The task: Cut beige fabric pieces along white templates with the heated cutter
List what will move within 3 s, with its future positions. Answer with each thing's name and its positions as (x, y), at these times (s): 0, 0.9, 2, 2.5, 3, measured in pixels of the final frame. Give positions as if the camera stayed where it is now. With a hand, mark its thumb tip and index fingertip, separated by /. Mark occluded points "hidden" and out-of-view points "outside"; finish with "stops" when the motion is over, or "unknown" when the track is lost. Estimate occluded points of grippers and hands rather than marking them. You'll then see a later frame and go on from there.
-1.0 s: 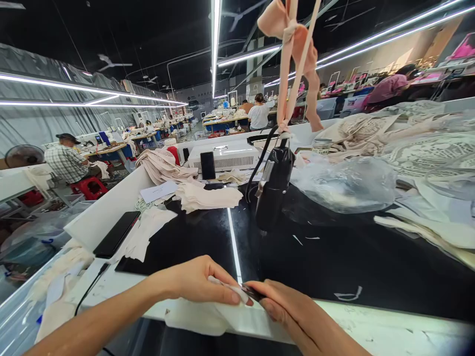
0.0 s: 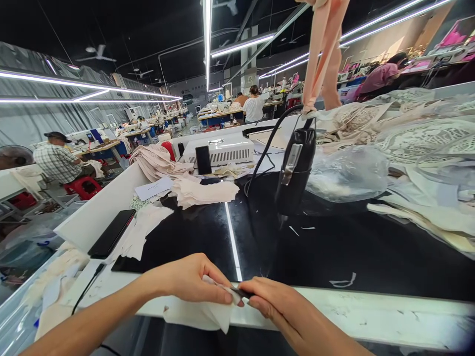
off-white fabric piece: (202, 311) (206, 304) (228, 286) (221, 280) (204, 215)
teal thread snips: (245, 294) (280, 250) (284, 239) (284, 239) hidden
left hand: (239, 313)/(239, 312) (244, 276)/(239, 285) (231, 245)/(215, 263) (220, 248)/(214, 258) (194, 195)/(191, 205)
right hand: (244, 288)/(226, 298) (276, 253)/(269, 248) (222, 265)/(231, 284) (221, 271)/(224, 283) unknown

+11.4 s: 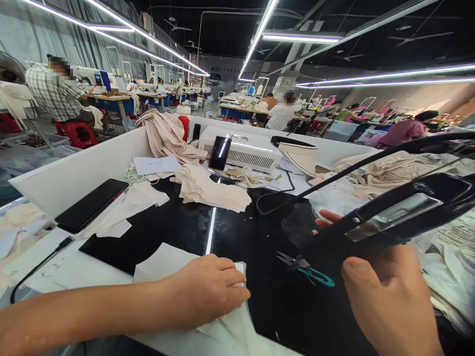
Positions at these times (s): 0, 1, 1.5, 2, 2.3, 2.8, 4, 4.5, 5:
off-white fabric piece: (200, 292) (196, 293) (195, 294) (195, 293) (195, 293) (194, 292) (191, 290) (186, 289) (183, 286)
black heated cutter: (390, 220) (333, 215) (331, 216) (327, 216) (327, 215) (325, 215) (326, 216) (317, 218) (318, 219)
left hand: (230, 292)/(233, 298) (243, 295)/(244, 295) (241, 297)/(242, 297) (235, 296)/(244, 294) (234, 297)/(242, 294) (241, 292)/(242, 292) (243, 293)/(239, 289) (238, 294)/(236, 288) (233, 296)/(237, 284)
right hand: (327, 236)/(343, 222) (292, 212)/(312, 200) (287, 217)/(311, 200) (289, 216)/(307, 202) (288, 216)/(304, 208) (286, 215)/(305, 207) (285, 215)/(309, 198) (277, 216)/(295, 206) (267, 218)/(286, 216)

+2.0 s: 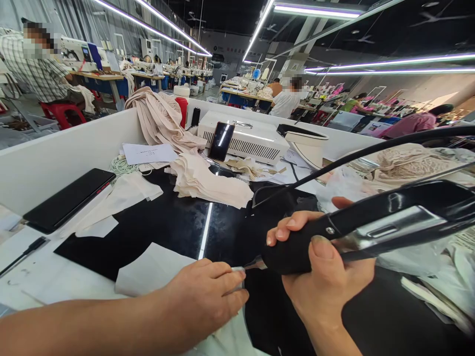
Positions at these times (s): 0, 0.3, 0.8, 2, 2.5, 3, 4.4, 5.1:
off-white fabric piece: (189, 292) (189, 291) (188, 292) (185, 289) (180, 287) (176, 285) (170, 251) (170, 252)
black heated cutter: (367, 228) (367, 228) (365, 227) (364, 228) (349, 228) (354, 232) (434, 279) (432, 278)
left hand: (232, 295)/(241, 294) (230, 296)/(238, 292) (238, 293)/(239, 292) (240, 294)/(236, 288) (235, 294)/(232, 286) (230, 297)/(234, 283) (233, 302)/(233, 293) (235, 307)/(235, 287)
right hand: (306, 222)/(326, 203) (306, 222)/(322, 210) (303, 221)/(324, 209) (301, 220)/(330, 198) (289, 220)/(310, 206) (277, 222)/(300, 220) (325, 251)/(345, 241) (328, 254)/(339, 240)

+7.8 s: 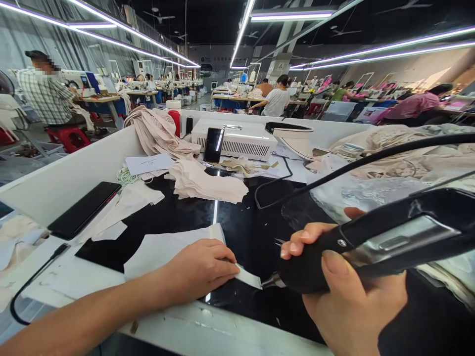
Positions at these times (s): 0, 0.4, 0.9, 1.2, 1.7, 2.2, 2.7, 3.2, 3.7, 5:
off-white fabric piece: (178, 250) (179, 250) (180, 251) (181, 254) (180, 252) (179, 252) (178, 250) (179, 250) (178, 250) (211, 278)
black heated cutter: (379, 242) (372, 244) (366, 234) (362, 222) (367, 229) (366, 225) (354, 232) (382, 241) (372, 238) (341, 220)
left hand: (235, 273)/(236, 276) (235, 270)/(237, 276) (235, 270)/(236, 276) (240, 274)/(242, 281) (236, 271)/(239, 278) (236, 270)/(239, 275) (238, 270)/(241, 274) (234, 269)/(236, 275) (236, 269)/(236, 275) (235, 266)/(244, 249)
right hand: (317, 238)/(345, 211) (317, 237)/(347, 210) (310, 225)/(342, 202) (297, 222)/(332, 201) (299, 220)/(334, 201) (302, 221)/(338, 201) (292, 229)/(321, 205) (310, 232)/(344, 208) (303, 230)/(336, 209) (298, 214)/(308, 217)

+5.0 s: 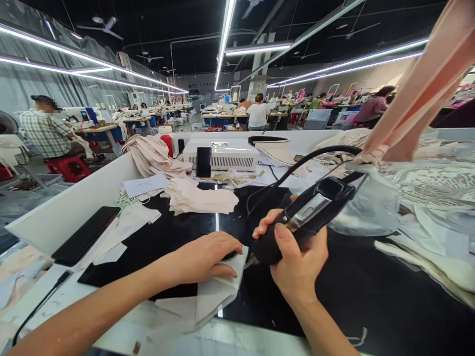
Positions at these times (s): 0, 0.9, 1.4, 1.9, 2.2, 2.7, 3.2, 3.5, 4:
off-white fabric piece: (212, 294) (209, 296) (208, 296) (207, 297) (206, 295) (206, 297) (201, 295) (195, 296) (193, 291)
black heated cutter: (303, 218) (295, 216) (295, 214) (294, 213) (294, 210) (290, 213) (281, 216) (280, 223) (276, 222)
left hand: (234, 277)/(241, 258) (235, 291)/(239, 269) (233, 286)/(239, 269) (234, 291)/(239, 271) (233, 293)/(239, 271) (230, 295)/(238, 270) (224, 294)/(233, 269) (219, 290)/(230, 270) (213, 283)/(226, 265)
right hand: (269, 216)/(282, 218) (261, 216)/(274, 214) (261, 214)/(274, 209) (261, 214)/(274, 210) (262, 208)/(273, 207) (257, 212)/(274, 212) (250, 218)/(263, 215) (250, 223)/(259, 217) (244, 225)/(259, 219)

